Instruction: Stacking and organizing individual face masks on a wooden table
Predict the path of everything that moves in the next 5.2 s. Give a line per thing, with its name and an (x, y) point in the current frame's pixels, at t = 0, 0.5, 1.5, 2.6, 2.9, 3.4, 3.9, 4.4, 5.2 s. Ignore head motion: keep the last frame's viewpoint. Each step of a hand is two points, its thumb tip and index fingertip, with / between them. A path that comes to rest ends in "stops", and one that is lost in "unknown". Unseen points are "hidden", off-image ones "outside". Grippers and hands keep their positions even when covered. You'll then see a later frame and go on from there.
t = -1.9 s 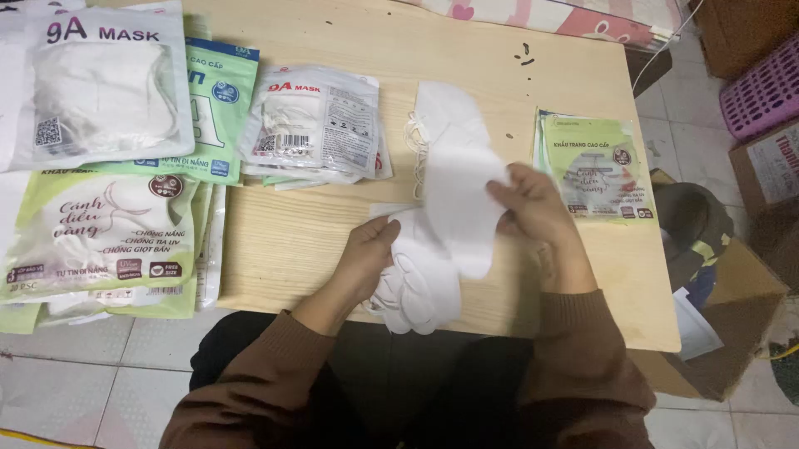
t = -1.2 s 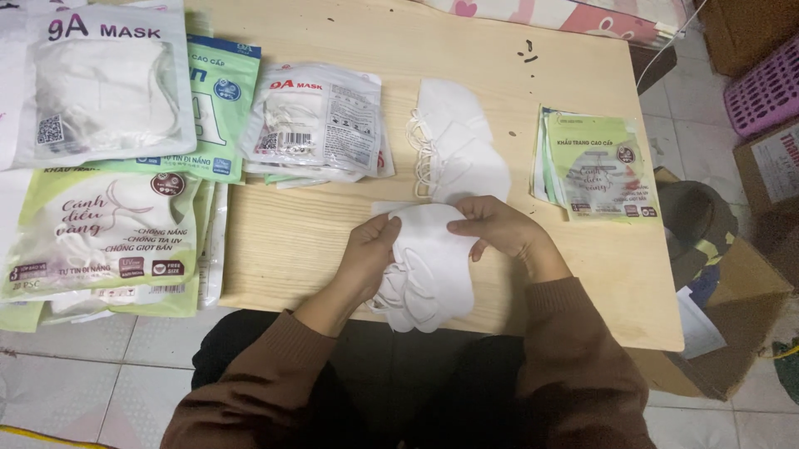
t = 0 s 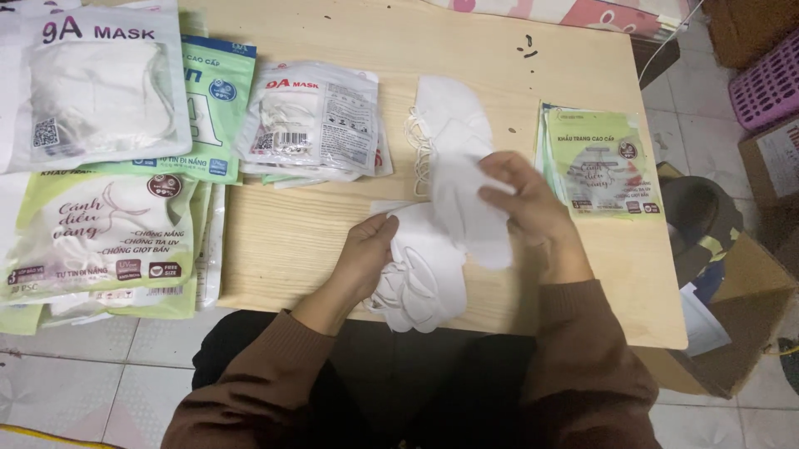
stack of white face masks: (421, 272) (422, 270) (329, 213) (412, 262) (413, 265) (414, 267) (409, 274) (412, 271) (408, 277)
white face mask: (472, 208) (437, 248) hidden hidden hidden hidden hidden hidden hidden
loose bunch of white masks: hidden hidden (411, 273) (468, 173) (465, 173) (465, 166) stops
white face mask: hidden hidden hidden hidden (463, 186) (462, 187) (473, 229) (425, 256) hidden
white face mask: hidden hidden hidden hidden hidden hidden hidden (475, 172) (442, 273)
left hand: (396, 215)/(409, 215) (401, 215)/(408, 213) (294, 172)/(303, 158) (405, 221)/(410, 212) (402, 224)/(411, 215) (403, 224)/(413, 217) (404, 221)/(413, 215) (404, 217)/(412, 217) (401, 211)/(409, 218)
right hand: (483, 188)/(489, 161) (442, 230)/(435, 207) (396, 260)/(401, 199) (479, 170)/(502, 143) (488, 174)/(505, 153) (504, 151)/(509, 154) (505, 184)/(512, 163) (423, 221)/(412, 201) (434, 230)/(428, 204)

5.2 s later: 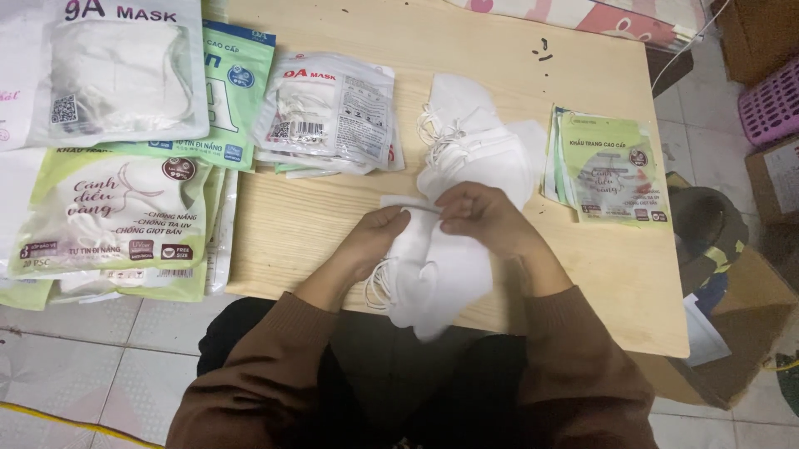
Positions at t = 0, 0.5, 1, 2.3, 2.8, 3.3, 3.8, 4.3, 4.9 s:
stack of white face masks: (415, 274) (422, 268) (423, 262) (421, 268) (370, 202) (351, 207) (338, 205) (374, 224) (427, 261)
white face mask: (449, 272) (428, 258) hidden hidden hidden hidden hidden hidden hidden
white face mask: (484, 171) (484, 171) (473, 187) (437, 259) hidden hidden hidden hidden hidden
white face mask: hidden hidden hidden hidden (418, 246) (418, 246) (404, 255) (437, 254) (486, 203)
left hand: (411, 209)/(418, 215) (415, 212)/(427, 216) (418, 216)/(423, 214) (413, 211)/(419, 216) (344, 166)/(348, 147) (326, 165)/(331, 144) (320, 163)/(325, 140) (355, 178)/(358, 155) (425, 222)/(427, 209)
right hand: (443, 229)/(439, 202) (421, 220)/(423, 197) (509, 182)/(528, 163) (433, 221)/(434, 211) (474, 185)/(469, 181) (498, 441)/(490, 408) (391, 221)/(395, 185) (441, 213)/(442, 188) (510, 183)/(518, 168)

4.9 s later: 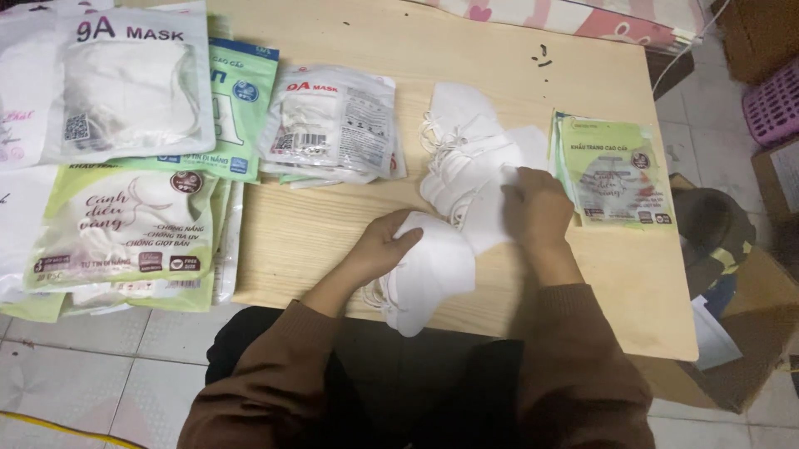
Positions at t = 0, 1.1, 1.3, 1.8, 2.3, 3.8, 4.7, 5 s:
white face mask: (487, 210) (503, 184) (503, 184) (492, 207) (478, 235) hidden hidden hidden
white face mask: hidden hidden hidden hidden hidden (465, 240) (443, 248) hidden
left hand: (425, 229)/(427, 216) (426, 219)/(430, 213) (428, 233)/(426, 210) (420, 232)/(435, 228) (416, 208)/(429, 215) stops
right hand: (510, 190)/(518, 174) (440, 228)/(442, 216) (458, 214)/(458, 203) (521, 196)/(541, 173) (489, 203)/(492, 189) (487, 197)/(492, 182) (505, 194)/(535, 171) (509, 192)/(533, 169)

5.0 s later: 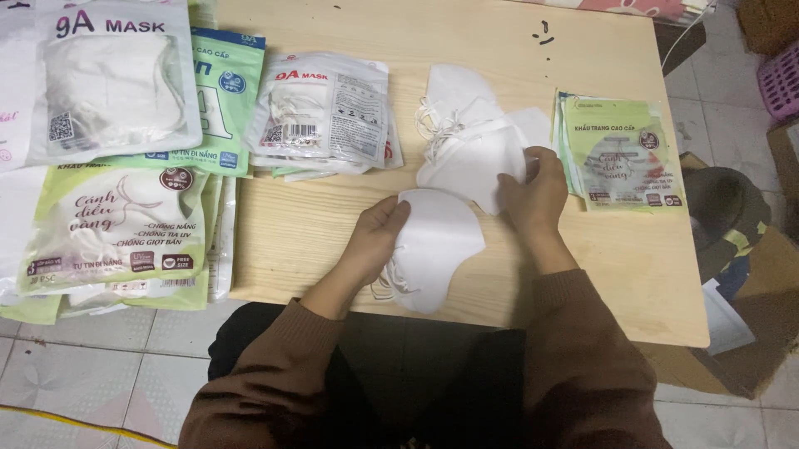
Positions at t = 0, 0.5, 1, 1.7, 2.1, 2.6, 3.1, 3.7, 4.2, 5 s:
white face mask: (482, 162) (520, 153) (443, 242) hidden hidden hidden hidden hidden hidden hidden
white face mask: hidden hidden (484, 158) (477, 163) (478, 165) (489, 182) (441, 245) hidden hidden hidden
white face mask: hidden hidden hidden hidden hidden hidden (480, 157) (474, 161) (483, 158) (442, 246)
right hand: (508, 178)/(531, 153) (572, 145)/(580, 144) (456, 203)/(453, 194) (505, 179)/(530, 157) (514, 176)/(526, 168) (515, 169)/(519, 160) (458, 208)/(455, 197) (501, 178)/(521, 159) (522, 156)/(531, 151) (460, 211)/(466, 202)

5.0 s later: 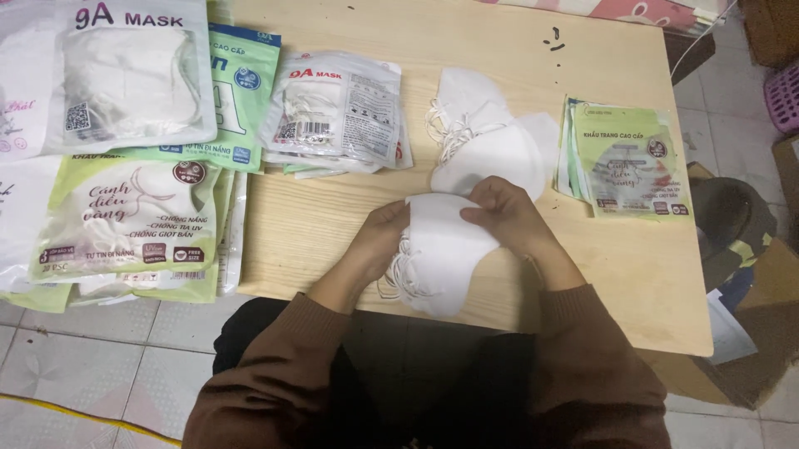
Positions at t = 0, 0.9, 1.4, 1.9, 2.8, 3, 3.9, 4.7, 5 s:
white face mask: (492, 160) (492, 160) (492, 160) (485, 166) (488, 165) (486, 165) (446, 251) hidden hidden
left hand: (417, 203)/(426, 203) (414, 203)/(427, 201) (422, 207)/(427, 205) (424, 210)/(432, 206) (427, 211)/(433, 209) (426, 210)/(432, 211) (415, 201)/(425, 202) (423, 216)/(426, 205) (426, 225)/(430, 202)
right hand: (468, 212)/(474, 203) (444, 224)/(449, 195) (487, 183)/(495, 170) (513, 184)/(538, 163) (518, 184)/(533, 164) (522, 177)/(527, 163) (463, 225)/(458, 204) (517, 186)/(545, 163) (536, 163)/(547, 155)

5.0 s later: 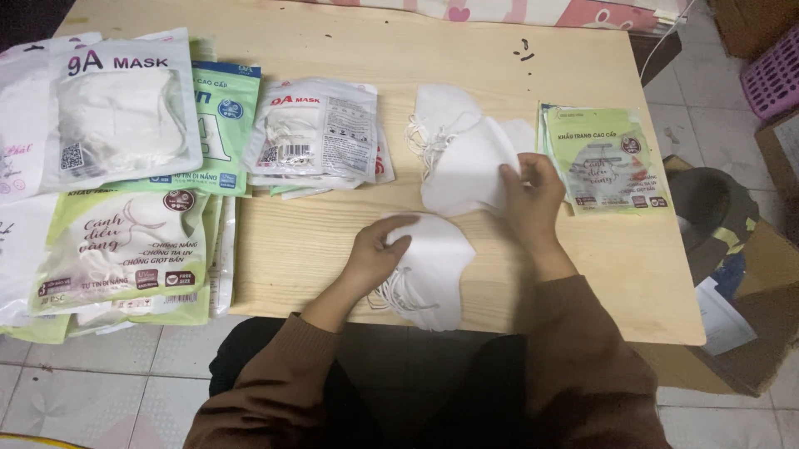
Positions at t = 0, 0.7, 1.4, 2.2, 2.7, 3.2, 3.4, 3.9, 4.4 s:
white face mask: (471, 170) (438, 260) hidden hidden hidden hidden hidden hidden hidden
white face mask: hidden (477, 170) (468, 237) (435, 258) hidden hidden hidden hidden hidden
white face mask: hidden hidden (474, 167) (474, 167) (470, 175) (469, 177) (487, 168) (441, 258) hidden
left hand: (408, 235)/(411, 212) (392, 210)/(412, 220) (399, 222)/(409, 221) (406, 226)/(410, 216) (407, 227)/(414, 220) (406, 226)/(415, 224) (407, 227)/(414, 225) (397, 221)/(410, 223) (405, 225)/(411, 224)
right hand: (509, 168)/(518, 160) (456, 229)/(458, 210) (492, 193)/(495, 187) (498, 192)/(530, 164) (493, 193)/(528, 156) (516, 173)/(516, 169) (530, 156)/(535, 156) (450, 213)/(448, 207) (498, 181)/(507, 163)

